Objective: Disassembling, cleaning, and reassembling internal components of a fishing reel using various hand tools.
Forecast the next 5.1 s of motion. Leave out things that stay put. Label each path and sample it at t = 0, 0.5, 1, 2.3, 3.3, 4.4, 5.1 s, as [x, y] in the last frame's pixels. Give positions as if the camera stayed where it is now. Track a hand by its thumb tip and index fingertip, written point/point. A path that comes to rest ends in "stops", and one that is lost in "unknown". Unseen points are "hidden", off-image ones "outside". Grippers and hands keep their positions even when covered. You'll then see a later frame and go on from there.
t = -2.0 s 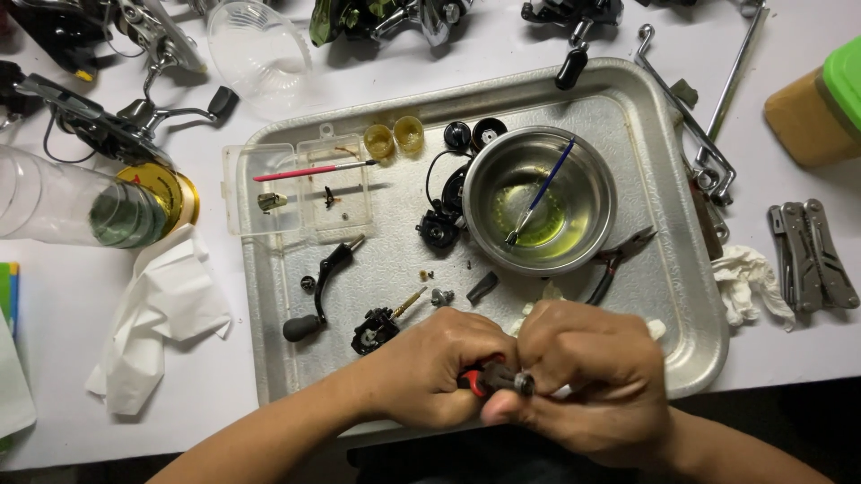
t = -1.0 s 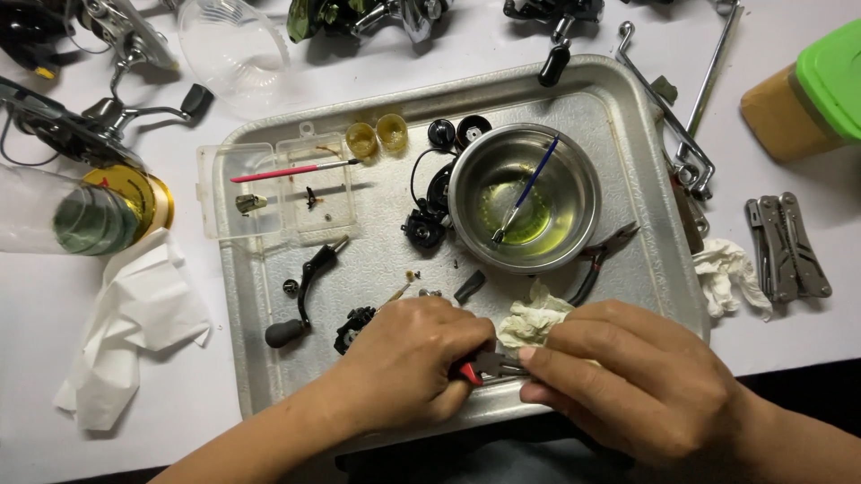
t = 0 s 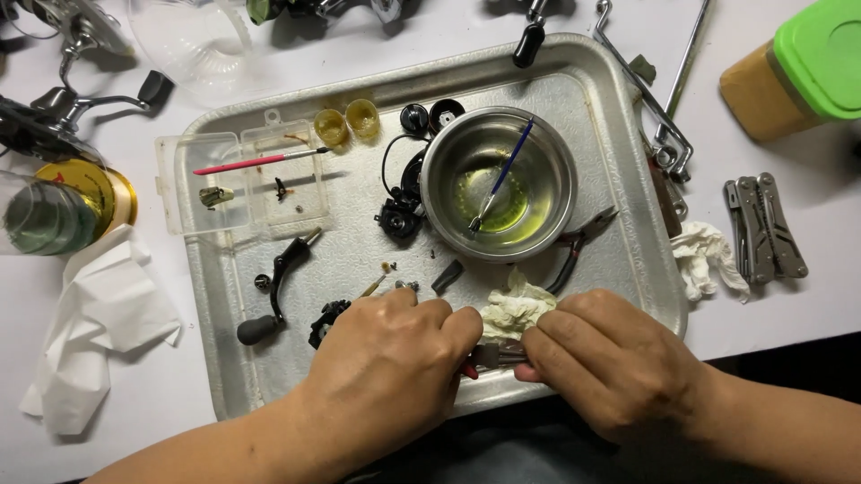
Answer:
red-handled needle-nose pliers: [474, 360] [481, 345] [483, 343] [457, 317] [443, 322] [443, 327] [474, 350]
small round metal bearing: hidden hidden hidden [503, 352] [510, 335] [511, 338] hidden
left hand: [444, 345]/[444, 348] [434, 316]/[438, 341] [437, 308]/[439, 340] [497, 346]/[502, 342] [503, 341]/[491, 343] [504, 343]/[495, 343] [513, 368]/[471, 378]
right hand: [516, 371]/[530, 343] [522, 355]/[524, 346] [529, 347]/[524, 360] [501, 349]/[498, 322] [510, 348]/[517, 325] [506, 349]/[512, 326] [515, 369]/[484, 296]

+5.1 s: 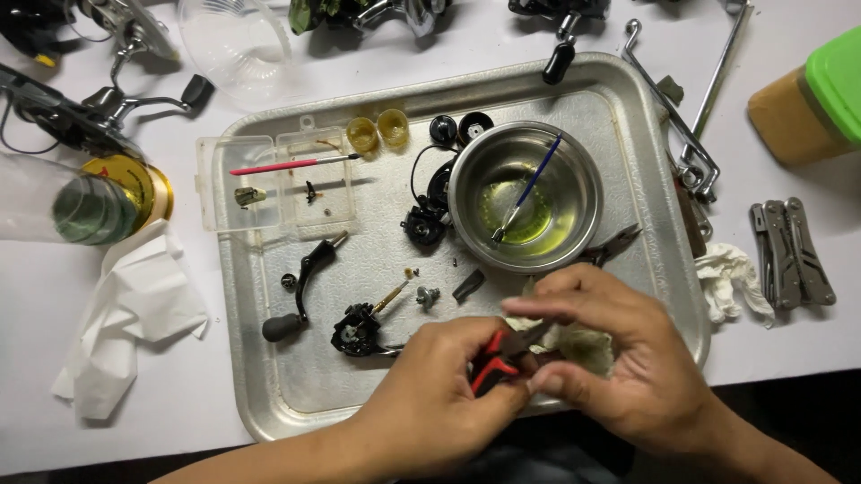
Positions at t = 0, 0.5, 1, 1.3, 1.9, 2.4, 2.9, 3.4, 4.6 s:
red-handled needle-nose pliers: [498, 359] [498, 401] [583, 399] [625, 347] [600, 367] [497, 397] [482, 382] [543, 324] outside
small round metal bearing: hidden hidden [459, 315] [436, 316] [388, 318] [429, 332] [438, 362] [493, 344] [448, 301]
left hand: [536, 379]/[494, 386] [513, 402]/[504, 354] [458, 325]/[452, 309] [459, 318]/[429, 317] [359, 295]/[402, 244] [379, 314]/[442, 236] [392, 297]/[434, 246] [476, 342]/[486, 301] [449, 316]/[427, 311]
right hand: [542, 379]/[511, 306] [529, 456]/[518, 413] [730, 457]/[719, 410] [663, 264]/[620, 278] [568, 399]/[544, 307] [532, 363]/[538, 333] [492, 373]/[485, 343] [500, 344]/[507, 358] [832, 227]/[849, 218]

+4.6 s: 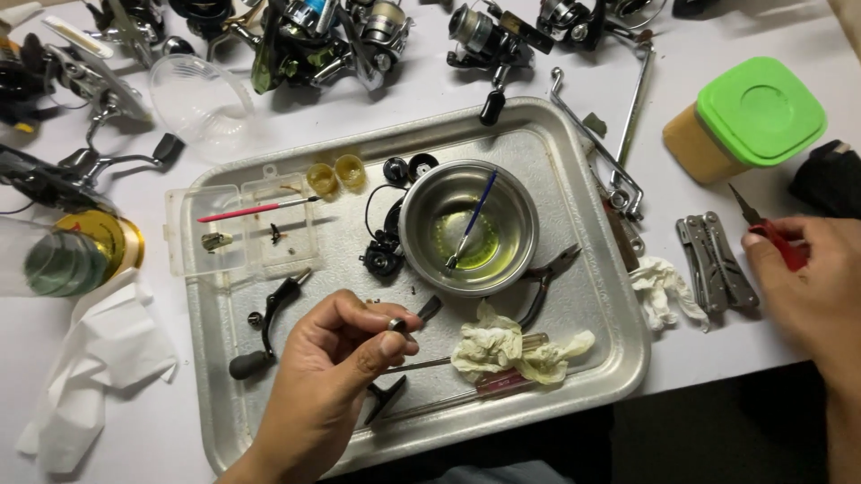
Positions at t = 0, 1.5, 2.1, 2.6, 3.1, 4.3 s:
small round metal bearing: [397, 325] [421, 344] [396, 339] [383, 348] [375, 355] [352, 337]
small silver adjustable wrench: [624, 215] [624, 215] [635, 200] hidden hidden [670, 163]
long offset ring wrench: [596, 142] [596, 142] [602, 131] [612, 137] [600, 136] [600, 136]
left hand: [399, 340]/[378, 336] [415, 346]/[424, 334] [389, 344]/[392, 330] [377, 355]/[381, 342] [369, 360]/[373, 351] [346, 348]/[345, 331]
right hand: [752, 236]/[767, 227] [638, 231]/[633, 221] [628, 211]/[618, 178] [632, 212]/[639, 190] [625, 217]/[635, 194] [695, 191]/[697, 177]

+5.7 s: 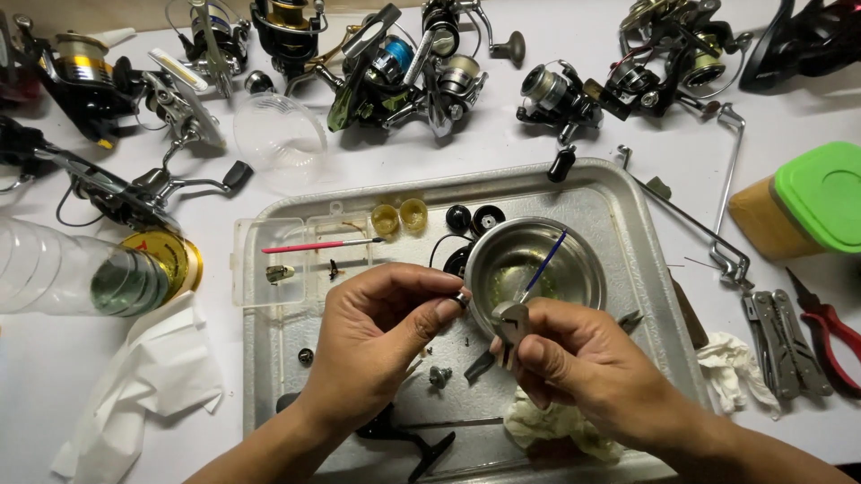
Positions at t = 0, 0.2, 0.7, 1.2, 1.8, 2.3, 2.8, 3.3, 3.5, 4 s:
small round metal bearing: [463, 298] [469, 306] [485, 327] [493, 343] [496, 346] [495, 341] [494, 338] [496, 345] [498, 348] [490, 359]
small silver adjustable wrench: [513, 329] [506, 334] [508, 336] [517, 342] [519, 344] [517, 341] [516, 339] [518, 344] [520, 346] [525, 360]
left hand: [458, 308]/[460, 286] [462, 317]/[465, 298] [472, 326]/[476, 326] [478, 344]/[485, 347] [478, 346]/[488, 353] [480, 344]/[484, 347] [481, 342]/[485, 346] [482, 347]/[489, 351] [481, 348]/[491, 354] [500, 379]/[500, 334]
right hand: [525, 347]/[497, 357] [522, 350]/[481, 339] [522, 350]/[497, 357] [529, 359]/[514, 333] [526, 362]/[518, 340] [534, 357]/[514, 329] [537, 355]/[513, 331] [526, 367]/[511, 341] [526, 366]/[515, 353] [542, 360]/[518, 343]

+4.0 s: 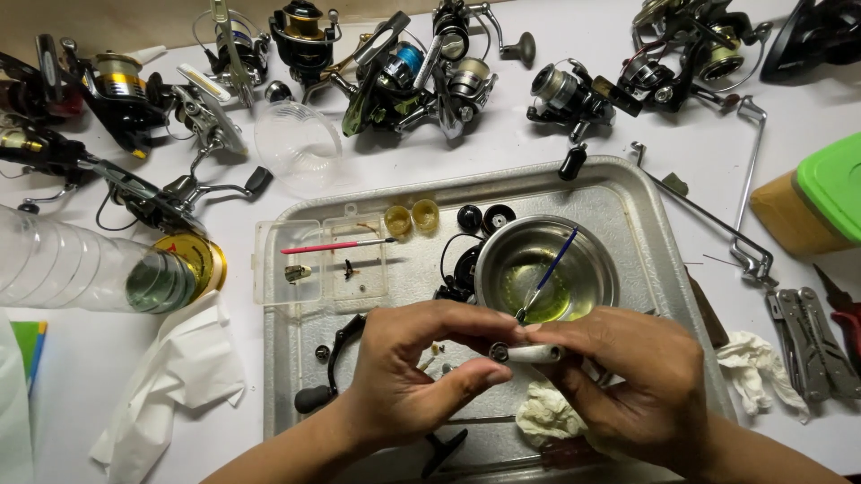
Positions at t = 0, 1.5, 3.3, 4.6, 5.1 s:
red-handled needle-nose pliers: [846, 315] [846, 315] [749, 444] [603, 423] [601, 448]
small round metal bearing: [499, 352] [509, 345] [512, 352] [566, 445] [565, 437]
small silver adjustable wrench: [534, 354] [543, 346] [491, 377] [533, 440] [532, 435]
left hand: [508, 371]/[508, 327] [528, 389]/[526, 317] [475, 374]/[480, 390] [505, 440]/[495, 425] [494, 432]/[484, 432]
right hand: [551, 353]/[527, 337] [556, 366]/[531, 339] outside/[764, 461] [619, 464]/[635, 476] outside

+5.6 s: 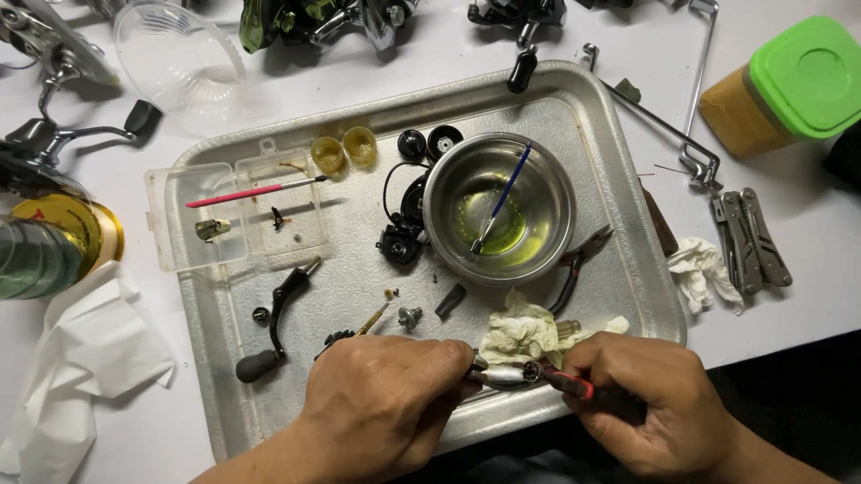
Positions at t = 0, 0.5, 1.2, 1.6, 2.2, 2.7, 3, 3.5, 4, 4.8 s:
red-handled needle-nose pliers: [579, 387] [606, 360] hidden [851, 232] [845, 228] stops
small round metal bearing: [531, 371] [520, 353] [491, 306] [493, 301] [505, 274] [552, 269] [526, 266] [481, 259] [433, 253] [424, 250]
small silver adjustable wrench: [498, 375] [487, 361] [466, 337] [469, 334] [484, 319] [543, 306] [541, 313] [517, 246] [653, 41] [657, 94]
left hand: [460, 379]/[446, 381] [462, 372]/[447, 366] [449, 337]/[453, 361] [455, 333]/[458, 355] [471, 329]/[484, 337] [536, 344]/[514, 351] [542, 333]/[533, 275] [481, 284]/[463, 255] [430, 266]/[421, 248] [423, 268]/[407, 249]
right hand: [579, 402]/[596, 403] [599, 365]/[620, 375] [727, 299]/[702, 273] unknown

